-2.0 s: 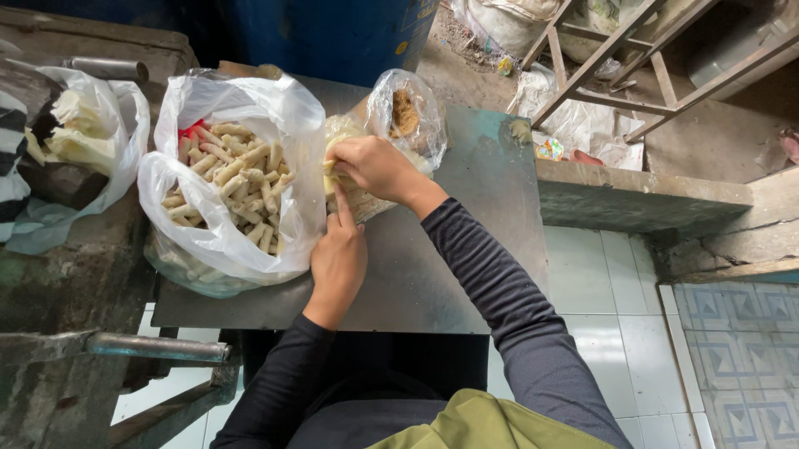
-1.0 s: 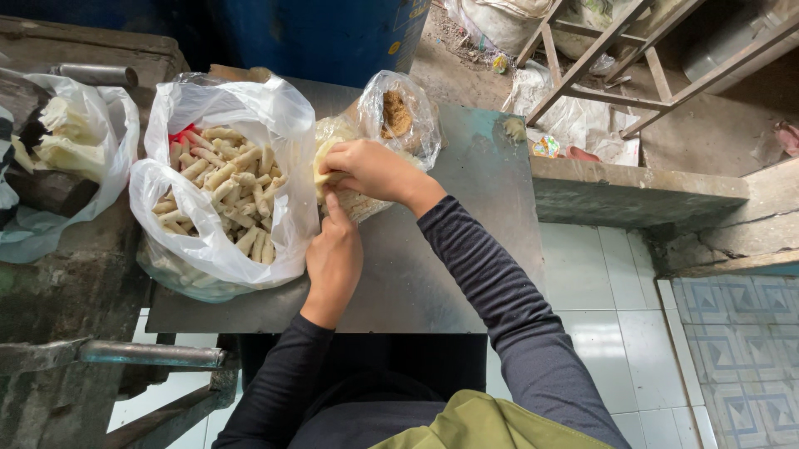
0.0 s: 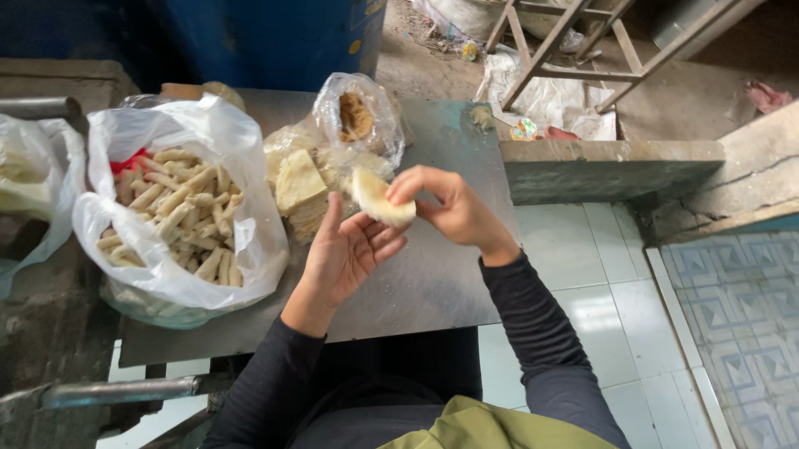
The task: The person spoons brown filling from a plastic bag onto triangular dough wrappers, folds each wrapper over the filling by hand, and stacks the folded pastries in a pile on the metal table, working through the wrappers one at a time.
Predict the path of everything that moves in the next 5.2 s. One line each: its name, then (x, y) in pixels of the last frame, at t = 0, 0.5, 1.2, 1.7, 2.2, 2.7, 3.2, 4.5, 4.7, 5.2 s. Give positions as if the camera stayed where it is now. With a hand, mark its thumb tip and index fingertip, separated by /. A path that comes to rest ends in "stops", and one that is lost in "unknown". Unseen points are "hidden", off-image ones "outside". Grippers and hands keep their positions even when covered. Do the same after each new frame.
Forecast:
small stack of dough wrappers: (380, 200) (437, 212) (401, 209) (409, 212) (411, 215) (411, 217) (398, 204) (409, 223) stops
thin dough wrapper: hidden hidden hidden (473, 142) (448, 151) (446, 148) (450, 150) hidden hidden hidden
left hand: (341, 201)/(389, 208) (414, 204)/(442, 211) (412, 220)/(405, 211) (406, 214)/(405, 212) (408, 216)/(409, 214) (409, 218)/(409, 214) (406, 211)/(402, 209) (409, 218)/(408, 219) stops
right hand: (410, 206)/(398, 198) (447, 226)/(444, 219) (417, 221)/(418, 212) (479, 137)/(478, 129) (459, 160)/(449, 155) (442, 161)/(443, 156) (415, 216)/(418, 203) (457, 170)/(450, 167) stops

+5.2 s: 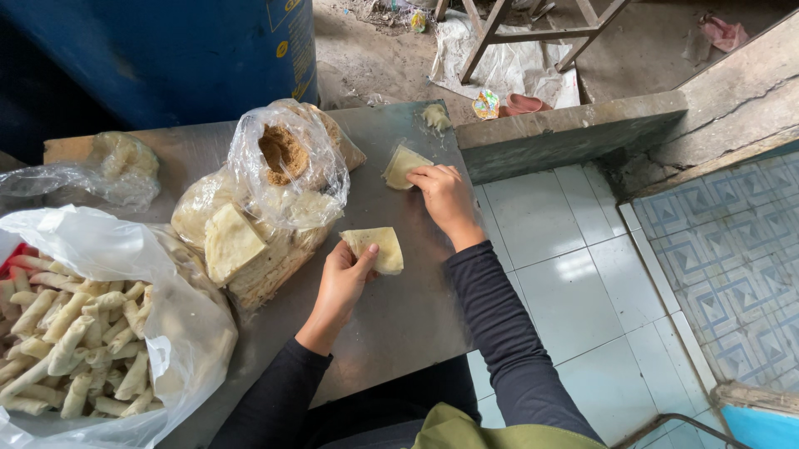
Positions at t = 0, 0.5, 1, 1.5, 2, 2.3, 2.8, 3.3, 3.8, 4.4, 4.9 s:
small stack of dough wrappers: (376, 248) (366, 235) (368, 236) (356, 232) (354, 233) (354, 234) (362, 235) (364, 237) (368, 236) (368, 247) (364, 231)
thin dough wrapper: hidden hidden hidden hidden hidden (378, 223) (447, 154) (404, 168) stops
thin dough wrapper: hidden hidden hidden hidden hidden hidden hidden hidden hidden (317, 218) (233, 234)
left hand: (374, 244)/(375, 242) (357, 239)/(375, 233) (359, 239)/(371, 234) (355, 232)/(357, 223) (362, 236)/(353, 221) (356, 234)/(350, 222) (354, 234)/(357, 227) (357, 237)/(361, 231) (348, 232)/(362, 230) (326, 232)/(368, 225) (316, 233)/(368, 220)
right hand: (420, 183)/(408, 175) (377, 245)/(379, 238) (381, 220)/(377, 220) (371, 226)/(372, 227) (375, 227)/(376, 216) (386, 210)/(383, 209) (445, 155)/(444, 147) (415, 178)/(404, 169) (388, 192)/(391, 174) (324, 213)/(316, 204) (363, 247)/(364, 225)

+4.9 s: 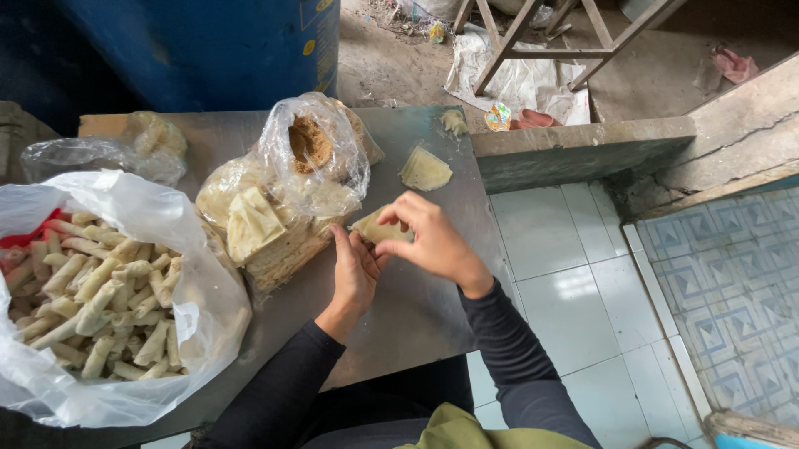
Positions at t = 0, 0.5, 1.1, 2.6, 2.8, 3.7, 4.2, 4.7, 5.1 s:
thin dough wrapper: hidden (406, 222) (420, 177) (429, 174) stops
left hand: (332, 226)/(382, 218) (391, 238)/(388, 222) (382, 234)/(382, 227) (350, 226)/(394, 221) (382, 234)/(395, 223) (367, 231)/(390, 223) (353, 230)/(390, 224) (372, 230)/(394, 226) (393, 242)/(386, 222)
right hand: (379, 241)/(382, 219) (422, 211)/(413, 213) (430, 161)/(428, 161) (394, 245)/(397, 231) (400, 235)/(398, 235) (395, 258)/(394, 244) (391, 254)/(393, 243) (400, 238)/(396, 239) (403, 238)/(399, 238)

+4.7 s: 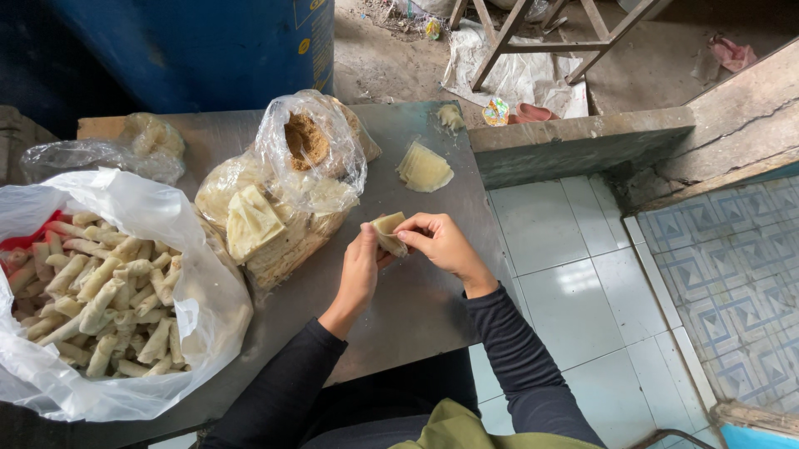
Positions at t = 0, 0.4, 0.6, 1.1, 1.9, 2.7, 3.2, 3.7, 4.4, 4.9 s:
small stack of dough wrappers: (388, 231) (377, 233) (381, 235) (385, 233) (389, 232) (384, 230) (386, 233) (386, 229) (379, 218) (384, 219)
thin dough wrapper: hidden (395, 227) (403, 229) (425, 169) (427, 169) (427, 169) hidden hidden hidden hidden
thin dough wrapper: hidden hidden hidden hidden hidden (456, 166) (432, 175) stops
left hand: (372, 226)/(393, 221) (393, 238)/(385, 218) (392, 240)/(385, 223) (382, 232)/(385, 222) (358, 224)/(390, 223) (381, 233)/(384, 226) (383, 235)/(385, 228) (380, 229)/(385, 225) (381, 218)/(389, 211) (364, 210)/(386, 209)
right hand: (400, 233)/(396, 234) (402, 233)/(399, 233) (406, 229)/(403, 226) (438, 182)/(428, 174) (407, 208)/(413, 187) (457, 169)/(452, 163) (438, 191)/(426, 187) (429, 196)/(422, 185) (395, 228)/(391, 221) (397, 218)/(392, 216)

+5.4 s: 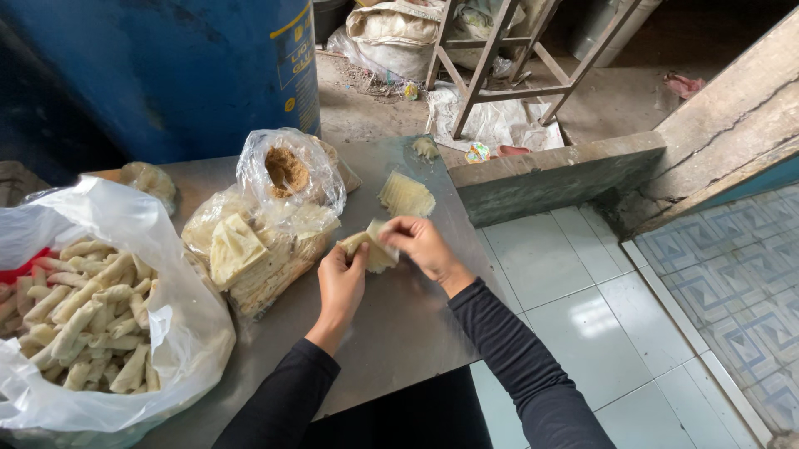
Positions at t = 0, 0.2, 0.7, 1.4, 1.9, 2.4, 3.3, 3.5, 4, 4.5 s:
thin dough wrapper: (381, 241) (425, 196) (407, 199) (413, 199) (413, 199) (413, 199) hidden hidden hidden hidden
thin dough wrapper: hidden hidden hidden hidden hidden (384, 234) (413, 205) stops
left hand: (362, 244)/(363, 247) (355, 241)/(363, 241) (356, 244)/(363, 241) (348, 237)/(378, 235) (371, 247)/(376, 239) (366, 247)/(372, 242) (361, 246)/(366, 241) (363, 247)/(368, 242) (377, 253)/(378, 244) (368, 247)/(368, 237)
right hand: (386, 234)/(383, 229) (427, 193)/(424, 190) (418, 216)/(410, 212) (378, 256)/(380, 241) (383, 248)/(377, 243) (398, 227)/(393, 227) (422, 224)/(417, 221) (418, 226)/(414, 220) (385, 251)/(385, 246) (385, 245)/(382, 240)

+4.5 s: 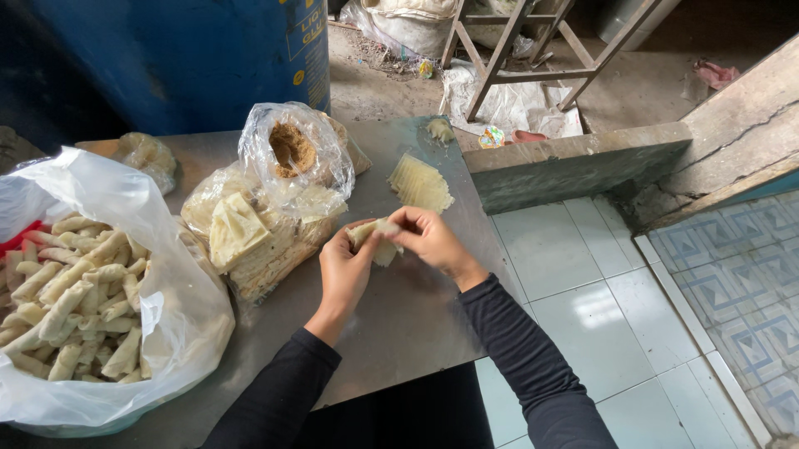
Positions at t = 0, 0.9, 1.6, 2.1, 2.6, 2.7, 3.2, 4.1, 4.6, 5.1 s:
thin dough wrapper: (387, 239) (426, 197) (430, 197) (430, 197) hidden hidden hidden hidden hidden hidden
thin dough wrapper: hidden hidden hidden (453, 181) (428, 202) (427, 203) (427, 204) (432, 197) hidden hidden
thin dough wrapper: hidden hidden hidden hidden hidden hidden hidden hidden (414, 217) (429, 209)
left hand: (374, 233)/(374, 223) (363, 227)/(370, 220) (384, 245)/(384, 220) (373, 238)/(380, 229) (373, 238)/(379, 229) (373, 238)/(379, 229) (376, 238)/(382, 228) (389, 243)/(385, 221) (377, 235)/(383, 227) (366, 232)/(375, 228)
right hand: (392, 232)/(389, 227) (435, 213)/(432, 207) (391, 250)/(392, 232) (450, 184)/(446, 178) (438, 214)/(433, 212) (438, 216)/(433, 213) (441, 220)/(432, 216) (400, 239)/(398, 239) (431, 207)/(428, 202) (446, 221)/(440, 215)

